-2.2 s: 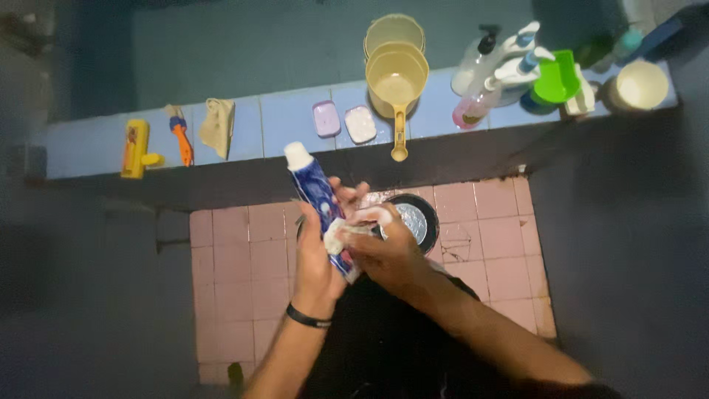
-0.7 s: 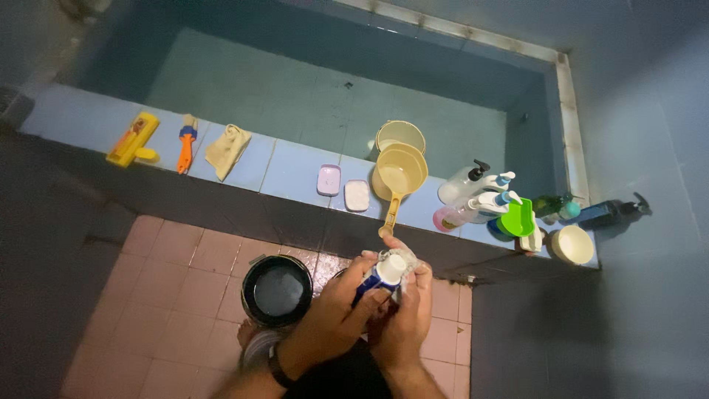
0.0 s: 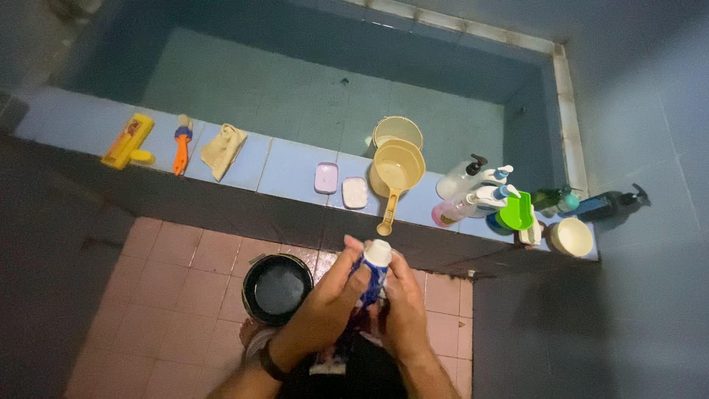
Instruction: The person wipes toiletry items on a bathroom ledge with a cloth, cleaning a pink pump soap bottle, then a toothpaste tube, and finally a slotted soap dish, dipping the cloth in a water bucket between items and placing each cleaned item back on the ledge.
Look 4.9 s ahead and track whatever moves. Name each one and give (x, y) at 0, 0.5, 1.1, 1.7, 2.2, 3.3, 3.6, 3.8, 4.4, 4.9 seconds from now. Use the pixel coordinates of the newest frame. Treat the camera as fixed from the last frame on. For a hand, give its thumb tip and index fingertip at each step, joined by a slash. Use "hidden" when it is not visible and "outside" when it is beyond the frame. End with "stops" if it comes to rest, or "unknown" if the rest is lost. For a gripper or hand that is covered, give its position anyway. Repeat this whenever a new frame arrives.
blue toothpaste tube: (366, 290) (324, 275) (339, 254) (325, 233) (312, 235) (296, 252) (334, 307) (349, 340) (363, 298) (356, 301)
small white soapy rag: (372, 273) (349, 284) hidden hidden (350, 256) (295, 169) (295, 169) (295, 169) hidden hidden
left hand: (363, 268)/(379, 257) (339, 235)/(324, 230) (351, 250)/(353, 245) (332, 238)/(340, 218) (324, 244)/(336, 225) (300, 253)/(308, 246) (343, 320)/(342, 306) (352, 330)/(354, 322) (361, 285)/(365, 286) (348, 281)/(356, 287)
right hand: (388, 262)/(375, 251) (356, 277)/(345, 280) (351, 285)/(342, 302) (347, 273)/(354, 245) (333, 273)/(346, 239) (322, 208)/(308, 214) (345, 257)/(331, 257) (358, 302)/(346, 303) (373, 277)/(364, 276) (361, 291)/(359, 293)

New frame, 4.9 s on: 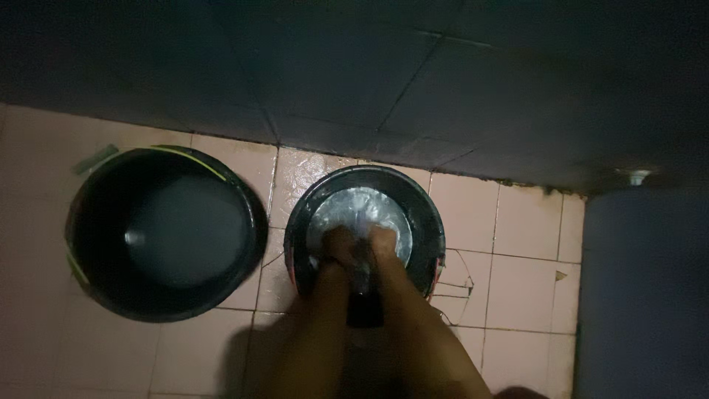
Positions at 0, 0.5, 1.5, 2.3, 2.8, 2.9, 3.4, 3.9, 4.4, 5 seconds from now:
blue toothpaste tube: (361, 238) (363, 237) (368, 234) (220, 216) (231, 210) (229, 209) (228, 203) (224, 207) (210, 208) (94, 210)
left hand: (345, 205)/(359, 215) (350, 213)/(361, 227) (368, 194)/(369, 187) (196, 190)/(209, 185) (235, 213)/(220, 196) (236, 212)/(217, 193) (212, 197)/(214, 196) (204, 193)/(217, 195) (180, 191)/(206, 189) (1, 171)/(25, 149)
right hand: (369, 221)/(365, 223) (345, 228)/(341, 233) (377, 210)/(372, 211) (222, 184)/(208, 189) (222, 214)/(224, 185) (213, 204)/(220, 183) (228, 200)/(231, 190) (231, 193)/(238, 195) (200, 191)/(203, 181) (108, 170)/(101, 163)

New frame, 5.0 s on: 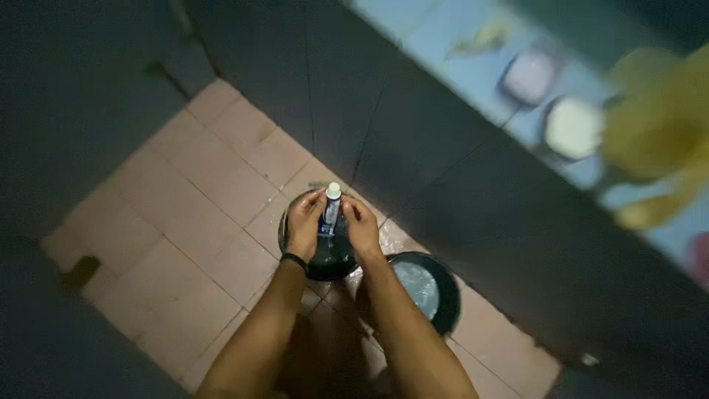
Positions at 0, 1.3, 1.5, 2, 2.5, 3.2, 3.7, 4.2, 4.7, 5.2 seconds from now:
blue toothpaste tube: (330, 213) (358, 36) outside outside outside outside (553, 101) outside outside outside
beige cloth: hidden (369, 20) (382, 47) outside hidden (619, 108) outside outside hidden outside
left hand: (326, 188)/(329, 181) outside/(361, 3) outside outside outside unknown
right hand: (342, 200)/(337, 194) (368, 32)/(374, 9) (377, 60)/(394, 68) outside unknown

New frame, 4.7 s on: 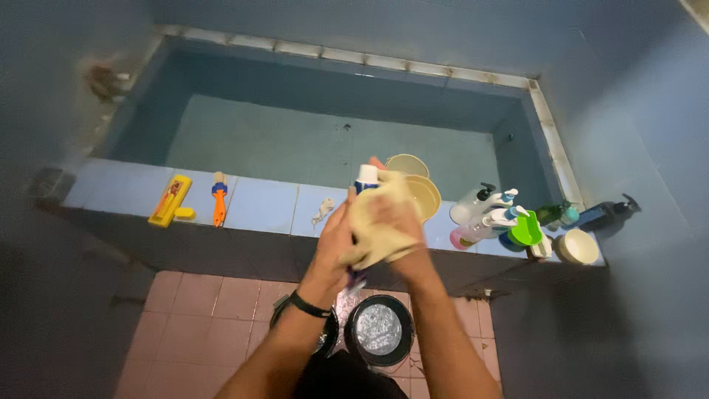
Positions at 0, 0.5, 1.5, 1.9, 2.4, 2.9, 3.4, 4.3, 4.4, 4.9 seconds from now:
blue toothpaste tube: (361, 222) (323, 188) (345, 218) (369, 226) (366, 216) (357, 225) (348, 225) (368, 239) (363, 243) (349, 231)
beige cloth: (382, 222) (341, 277) (376, 289) (378, 316) (366, 299) (377, 291) (383, 279) (376, 289) (376, 294) (387, 271)
left hand: (347, 201)/(369, 195) (294, 164)/(325, 151) (332, 176)/(352, 171) (370, 215)/(376, 185) (361, 205)/(373, 198) (361, 254)/(354, 207) (358, 256)/(361, 224) (363, 267)/(371, 251) (361, 268)/(369, 254) (353, 255)/(358, 240)
right hand: (370, 197)/(372, 159) (349, 279)/(337, 234) (384, 264)/(368, 264) (364, 278)/(359, 267) (370, 274)/(374, 268) (371, 274)/(377, 255) (372, 284)/(368, 258) (371, 269)/(371, 261) (365, 269)/(367, 265) (378, 252)/(390, 234)

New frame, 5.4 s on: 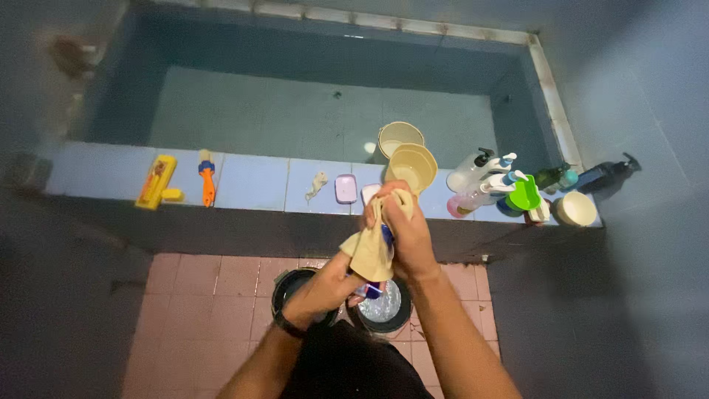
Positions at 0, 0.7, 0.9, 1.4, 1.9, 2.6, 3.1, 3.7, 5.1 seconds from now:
blue toothpaste tube: (383, 244) (334, 210) (324, 201) (304, 200) (315, 210) (326, 216) (347, 232) (366, 277) (393, 256)
beige cloth: (376, 238) (366, 242) (368, 224) (366, 247) (380, 229) (371, 233) (380, 232) (380, 254) (422, 296)
left hand: (372, 269)/(382, 261) (324, 211)/(351, 220) (318, 203)/(344, 206) (308, 204)/(323, 201) (326, 217)/(335, 210) (353, 243)/(344, 219) (354, 267)/(353, 245) (368, 287)/(374, 271) (401, 270)/(405, 257)
right hand: (394, 196)/(380, 194) (392, 229)/(358, 213) (401, 232)/(363, 213) (409, 224)/(367, 202) (414, 223)/(382, 200) (395, 236)/(378, 219) (399, 231)/(371, 215) (382, 227)/(372, 225) (657, 167)/(615, 129)

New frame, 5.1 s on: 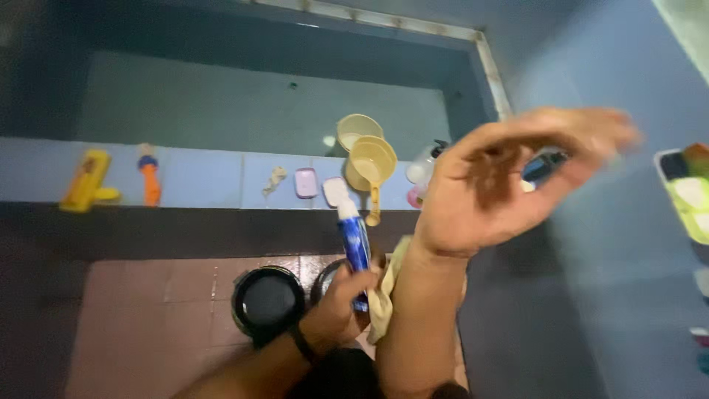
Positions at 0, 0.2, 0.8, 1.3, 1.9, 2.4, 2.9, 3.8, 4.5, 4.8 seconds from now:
blue toothpaste tube: (356, 250) (314, 218) (298, 199) (292, 209) (272, 215) (258, 215) (265, 223) (302, 205) (281, 214) (321, 230)
beige cloth: (385, 288) (352, 267) (345, 238) (336, 256) (310, 276) (302, 278) (293, 280) (278, 280) (295, 290) (299, 311)
left hand: (364, 263)/(368, 251) (344, 232)/(346, 231) (315, 200)/(332, 181) (307, 206)/(304, 192) (277, 261)/(246, 198) (254, 257)/(255, 215) (258, 263)/(265, 226) (270, 242)/(264, 235) (277, 255)/(277, 245) (308, 263)/(309, 250)
right hand: (595, 157)/(560, 120) (477, 178)/(448, 167) (332, 242)/(344, 210) (327, 246)/(331, 229) (297, 247)/(307, 243) (279, 261)/(276, 255) (277, 260)/(279, 247) (293, 249)/(301, 242) (292, 254)/(300, 257) (319, 267)/(319, 255)

